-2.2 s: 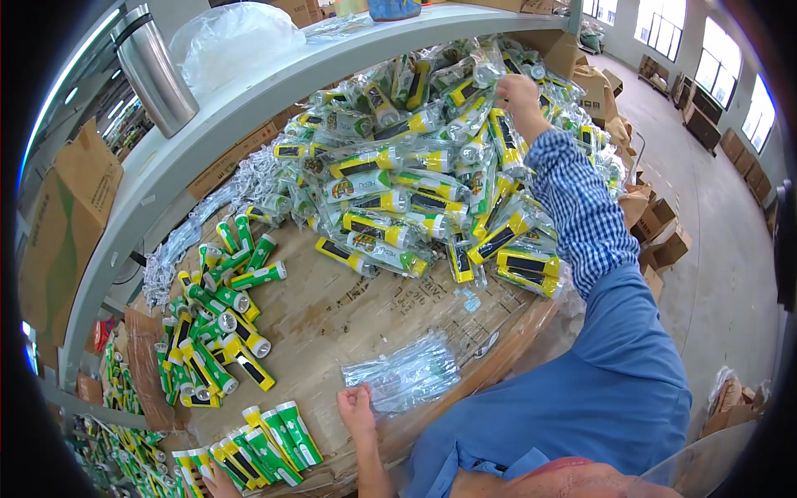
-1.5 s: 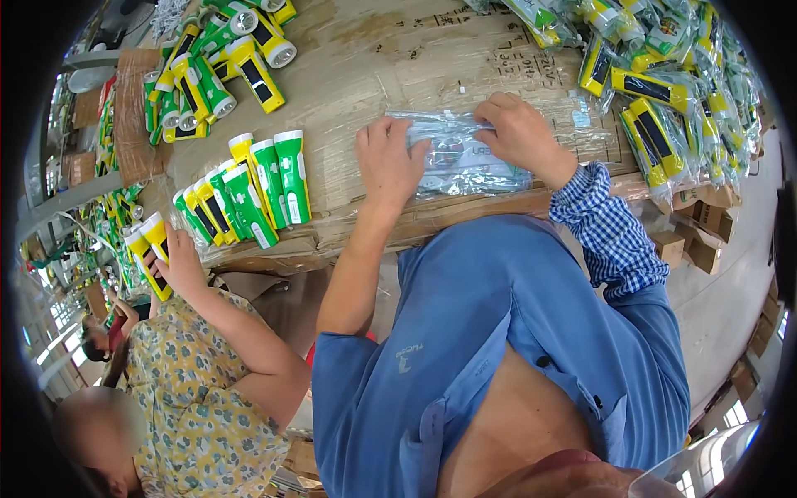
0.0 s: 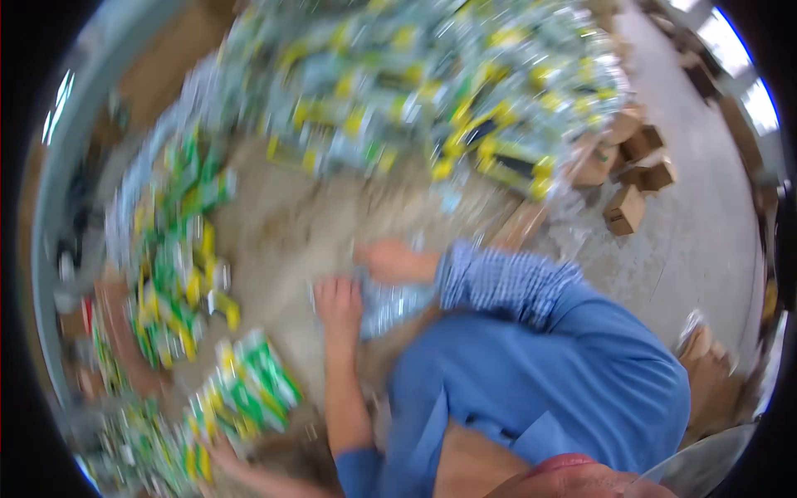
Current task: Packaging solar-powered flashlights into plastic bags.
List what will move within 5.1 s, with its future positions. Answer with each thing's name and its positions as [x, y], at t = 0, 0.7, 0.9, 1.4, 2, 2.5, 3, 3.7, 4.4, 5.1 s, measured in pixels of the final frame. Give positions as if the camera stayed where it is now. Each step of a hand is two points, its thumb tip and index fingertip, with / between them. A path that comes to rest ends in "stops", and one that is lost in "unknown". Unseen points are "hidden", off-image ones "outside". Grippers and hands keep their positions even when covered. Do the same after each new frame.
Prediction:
green and yellow solar flashlight: [224, 306] [224, 306] [224, 306] [224, 306] [224, 282] [382, 265] [356, 297] [386, 309] [379, 317] [384, 324]
clear plastic bag: [380, 303] [369, 296] [369, 293] [369, 296] [384, 299] [372, 299] [371, 307] [378, 308] [369, 313] [369, 324]
left hand: [353, 283]/[350, 283] [359, 284]/[356, 281] [357, 287]/[350, 283] [357, 294]/[348, 294] [364, 291]/[358, 288] [347, 299]/[345, 295] [354, 300]/[339, 268] [377, 319]/[369, 302] [328, 337]/[324, 332] [331, 339]/[328, 339]
right hand: [371, 273]/[362, 260] [371, 271]/[360, 258] [372, 273]/[357, 263] [355, 255]/[351, 245] [251, 290]/[254, 279] [408, 253]/[380, 246] [402, 275]/[395, 271] [470, 249]/[463, 243] [368, 301]/[363, 299] [359, 314]/[358, 308]

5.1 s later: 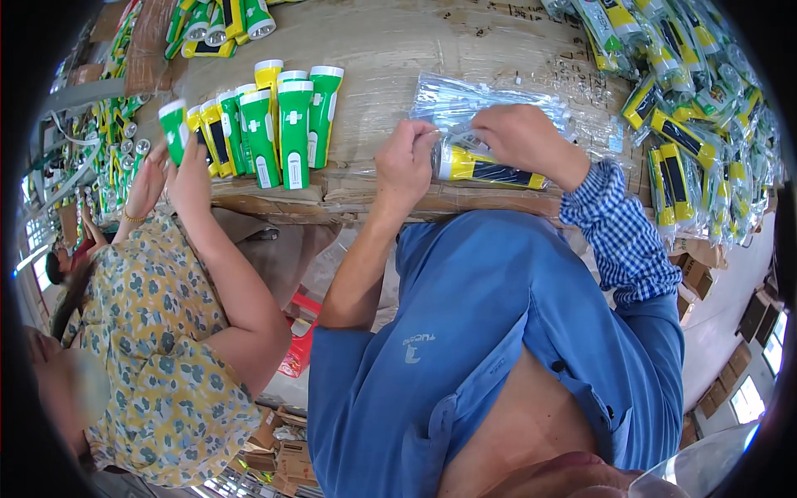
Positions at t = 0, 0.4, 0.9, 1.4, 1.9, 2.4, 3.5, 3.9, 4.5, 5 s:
green and yellow solar flashlight: [489, 169] [484, 172] [536, 138] hidden hidden hidden hidden hidden hidden hidden
green and yellow solar flashlight: [321, 116] [321, 116] [321, 116] [321, 116] [321, 116] [321, 116] [321, 116] [321, 116] [365, 125] [550, 113]
clear plastic bag: [479, 156] [478, 155] [534, 134] hidden hidden hidden hidden hidden hidden hidden
clear plastic bag: hidden hidden hidden hidden [499, 134] [489, 136] [482, 129] [477, 130] [481, 155] [504, 144]
left hand: [429, 133]/[427, 131] [402, 139]/[404, 142] [424, 105]/[428, 108] [456, 126]/[454, 119] [482, 123]/[478, 102] [474, 130]/[473, 110] [476, 122]/[484, 115] [464, 125]/[462, 117] [470, 129]/[473, 107] [476, 130]/[482, 130]
right hand: [478, 138]/[477, 133] [492, 151]/[502, 146] [572, 130]/[569, 126] unknown

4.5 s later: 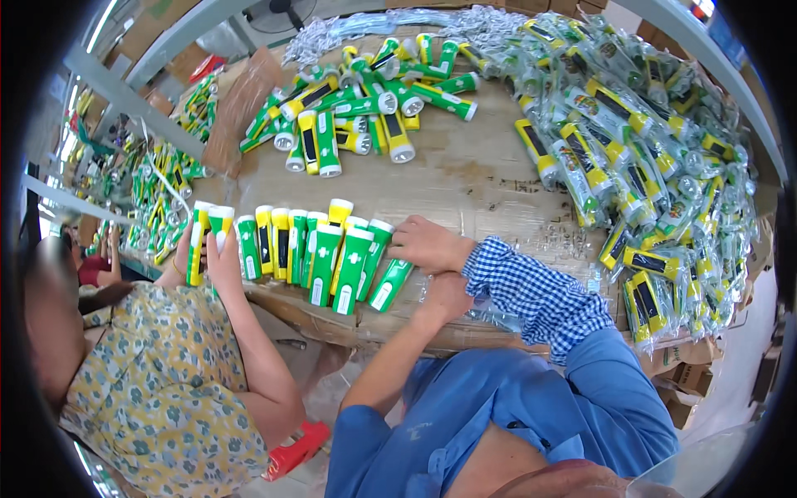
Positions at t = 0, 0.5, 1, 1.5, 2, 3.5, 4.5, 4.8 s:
green and yellow solar flashlight: [394, 279] [531, 270] [502, 285] [497, 314] [496, 315] [496, 310] [501, 310] [504, 309]
clear plastic bag: [479, 309] [498, 298] [499, 300] [494, 303] [493, 304] [495, 299] stops
left hand: [472, 287]/[476, 269] [477, 289]/[481, 289] [488, 294]/[507, 269] [484, 311]/[489, 298] [489, 333]/[488, 307] [482, 316]/[489, 297] [492, 315]/[498, 299] [493, 317]/[500, 298]
right hand: [410, 255]/[393, 248] [553, 277]/[549, 260] [525, 302]/[516, 265] [516, 260]/[511, 244] [465, 226]/[461, 215] [533, 280]/[538, 273] [542, 276]/[546, 274] [542, 276]/[548, 275]

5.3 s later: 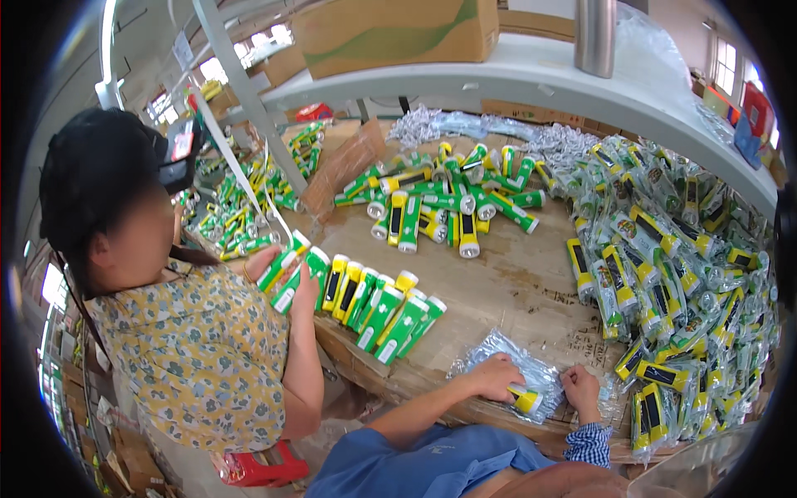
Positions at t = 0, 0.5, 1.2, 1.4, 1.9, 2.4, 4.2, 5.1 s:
bunch of white cables: hidden hidden hidden hidden [560, 152] [554, 149] hidden [602, 393]
left hand: [505, 402]/[517, 388] [507, 399]/[515, 382] [524, 299]/[521, 286] [525, 303]/[522, 286] [521, 307]/[522, 292] [517, 299]/[517, 286] [514, 296]/[517, 285] [519, 358]/[525, 340]
right hand: [561, 378]/[566, 378] [557, 379]/[560, 377] [581, 293]/[586, 256] [564, 225]/[562, 192] [561, 166]/[561, 136] [544, 153]/[553, 133] [609, 221]/[608, 204] [617, 403]/[628, 380]

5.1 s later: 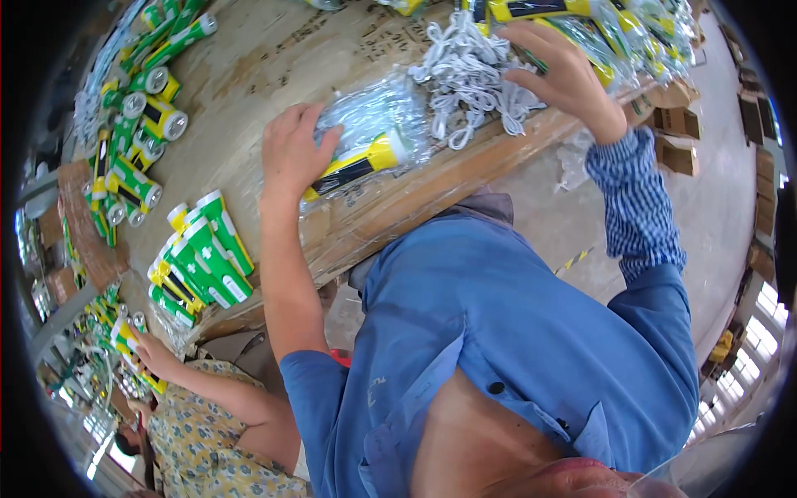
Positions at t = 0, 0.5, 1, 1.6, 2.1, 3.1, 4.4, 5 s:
green and yellow solar flashlight: [355, 167] [350, 171] [355, 164] [368, 174] [347, 199] [440, 1] hidden hidden
clear plastic bag: [359, 154] [349, 161] [353, 155] [351, 169] [339, 189] outside hidden hidden
left hand: [332, 131]/[317, 109] [330, 171]/[311, 153] [335, 159]/[322, 145] [353, 200]/[342, 184] [304, 215]/[295, 207] [282, 189]/[286, 192] [327, 147]/[310, 138] [300, 151]/[293, 147]
right hand: [510, 73]/[496, 37] [456, 121]/[444, 118] [471, 128]/[465, 122] [359, 141]/[352, 138] [337, 157]/[320, 155] [496, 20]/[492, 23] [354, 124]/[346, 106] [356, 128]/[356, 121]

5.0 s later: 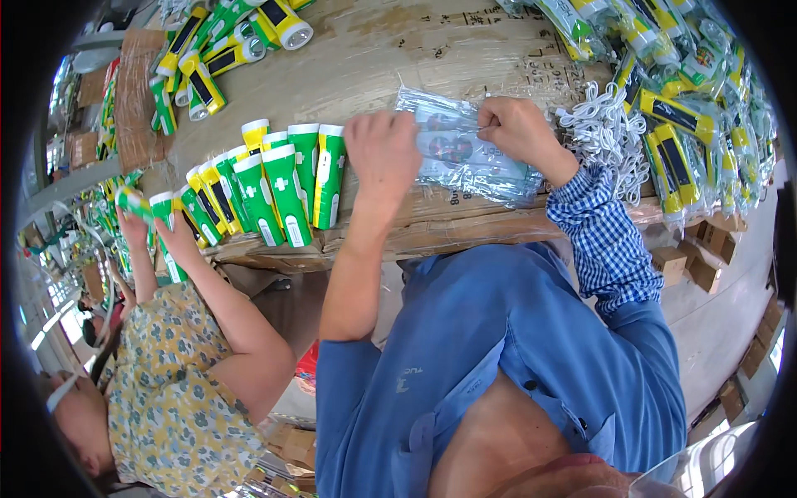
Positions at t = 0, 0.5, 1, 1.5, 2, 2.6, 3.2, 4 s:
green and yellow solar flashlight: [329, 176] [329, 176] [329, 176] [410, 75] [454, 146] [437, 156] [489, 196] [448, 202]
clear plastic bag: [458, 149] [466, 151] [468, 163] [472, 156] [463, 166] [456, 171] [474, 175] [458, 183]
left hand: [423, 129]/[419, 122] [453, 132]/[453, 128] [452, 144]/[449, 135] [449, 145]/[451, 145] [449, 138]/[445, 119] [425, 158]/[435, 113] [455, 198]/[498, 188] [418, 198]/[417, 179]
right hand: [481, 134]/[483, 127] [478, 131]/[479, 125] [455, 125]/[436, 108] [477, 77]/[447, 47] [502, 122]/[457, 91] [500, 178]/[493, 167] [526, 187]/[526, 179] [470, 155]/[456, 149]

